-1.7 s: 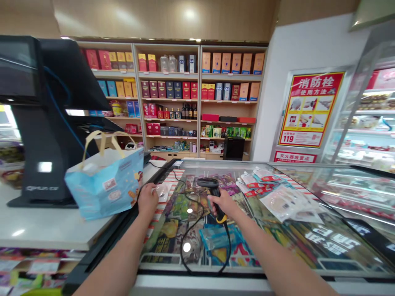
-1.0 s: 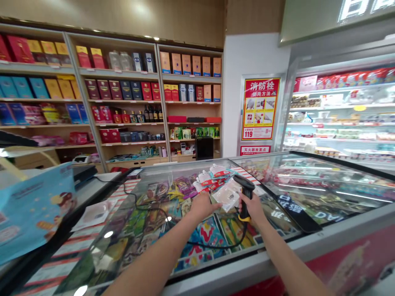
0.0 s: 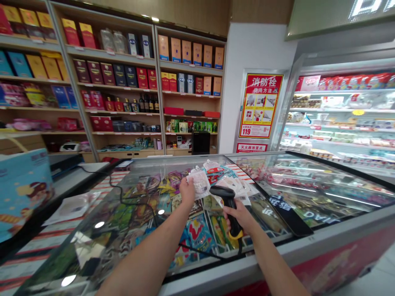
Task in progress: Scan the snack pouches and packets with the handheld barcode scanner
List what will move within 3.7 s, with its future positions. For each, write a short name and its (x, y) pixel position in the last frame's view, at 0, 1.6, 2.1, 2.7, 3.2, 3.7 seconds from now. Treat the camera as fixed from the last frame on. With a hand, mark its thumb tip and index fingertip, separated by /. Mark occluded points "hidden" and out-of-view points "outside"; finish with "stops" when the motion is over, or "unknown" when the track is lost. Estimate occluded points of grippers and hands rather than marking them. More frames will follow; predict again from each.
black and yellow barcode scanner: (228, 205) (115, 207) (154, 191) (232, 175) (233, 177) (231, 178)
clear white snack packet: (199, 183) hidden (64, 209) stops
right hand: (221, 207)/(224, 206) (102, 215)/(114, 210) (144, 196)/(154, 194) (224, 177)/(229, 180) (225, 179)/(229, 181) (224, 180)/(227, 182)

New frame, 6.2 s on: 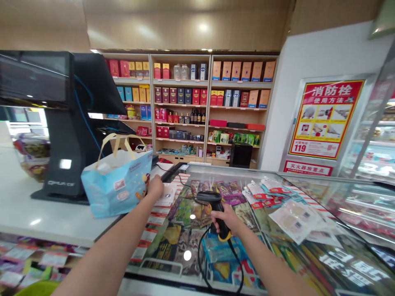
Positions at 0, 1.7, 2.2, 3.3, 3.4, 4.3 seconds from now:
black and yellow barcode scanner: (215, 210) (306, 210) (299, 214) (287, 212) (268, 206) (203, 205)
clear white snack packet: (290, 222) (275, 190) (268, 187) (256, 187) (233, 186) (165, 193)
left hand: (158, 183)/(160, 180) (255, 180)/(254, 182) (248, 180)/(248, 182) (240, 178)/(239, 181) (220, 177)/(219, 180) (159, 184)/(161, 180)
right hand: (210, 213)/(212, 211) (299, 209)/(299, 210) (291, 214)/(294, 215) (279, 213)/(283, 216) (260, 208)/(266, 212) (196, 208)/(200, 205)

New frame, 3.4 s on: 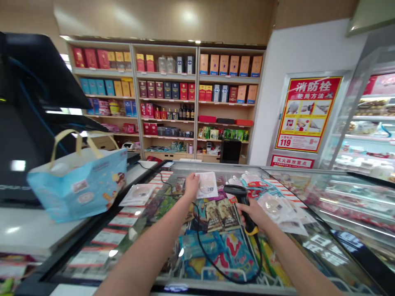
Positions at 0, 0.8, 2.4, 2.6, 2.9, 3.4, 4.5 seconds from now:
black and yellow barcode scanner: (242, 202) (176, 204) (276, 199) (277, 199) (277, 199) (275, 202) (268, 206)
clear white snack packet: (207, 184) (138, 194) (145, 190) stops
clear white snack packet: hidden hidden (265, 200) (265, 200) (264, 200) (239, 180) (237, 182)
left hand: (200, 175)/(199, 178) (135, 184)/(139, 180) (261, 203)/(260, 199) unknown
right hand: (234, 204)/(240, 208) (167, 209)/(174, 204) (267, 200)/(271, 202) (267, 199)/(272, 202) (268, 200)/(272, 202) (266, 203)/(270, 206) (261, 209)/(265, 211)

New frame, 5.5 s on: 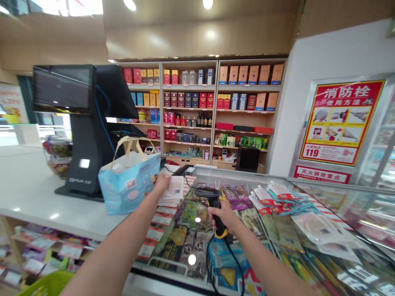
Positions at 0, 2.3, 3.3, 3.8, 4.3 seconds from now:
black and yellow barcode scanner: (214, 206) (320, 225) (305, 230) (246, 210) (214, 203)
clear white snack packet: (316, 227) (268, 199) (261, 193) (193, 182) (174, 192)
left hand: (170, 178)/(171, 179) (260, 199)/(259, 199) (250, 195)/(248, 195) (182, 184)/(182, 182) (161, 190)/(161, 185)
right hand: (207, 209)/(211, 208) (312, 224)/(310, 223) (297, 230)/(299, 234) (240, 212)/(243, 214) (207, 204)/(211, 206)

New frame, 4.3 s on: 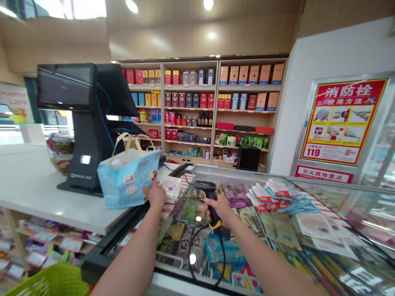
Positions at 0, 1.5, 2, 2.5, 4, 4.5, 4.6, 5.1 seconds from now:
black and yellow barcode scanner: (210, 198) (322, 217) (325, 226) (331, 226) (277, 211) (264, 210) (258, 206) (192, 198)
clear white snack packet: (314, 225) (314, 225) (321, 223) (332, 221) (245, 190) (239, 187) (232, 185) (175, 180)
right hand: (203, 199)/(208, 202) (311, 217)/(312, 220) (313, 226)/(317, 230) (319, 224)/(319, 227) (270, 213)/(276, 218) (257, 210)/(262, 215) (250, 206)/(256, 212) (184, 200)/(190, 201)

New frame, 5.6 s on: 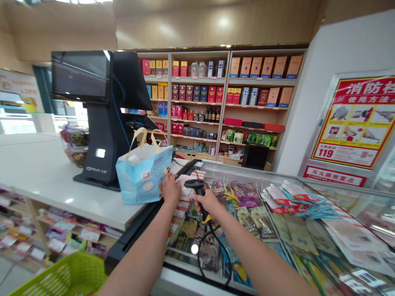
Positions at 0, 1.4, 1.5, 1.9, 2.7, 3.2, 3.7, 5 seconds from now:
black and yellow barcode scanner: (199, 194) outside outside outside (328, 232) (325, 232) (276, 216) (235, 197)
clear white snack packet: (352, 235) (354, 233) (350, 232) (310, 206) (278, 195) (278, 194) (236, 185) (185, 183)
left hand: (176, 182)/(177, 177) (353, 240)/(334, 217) (343, 240)/(326, 216) (303, 210)/(294, 198) (273, 197)/(271, 195) (273, 196)/(271, 195) (231, 186)/(230, 186) (207, 185)/(207, 182)
right hand: (190, 197)/(196, 198) (392, 235)/outside (391, 235)/outside (386, 236)/(394, 245) (320, 230)/(322, 236) (317, 230)/(319, 234) (268, 215)/(272, 221) (227, 197)/(230, 200)

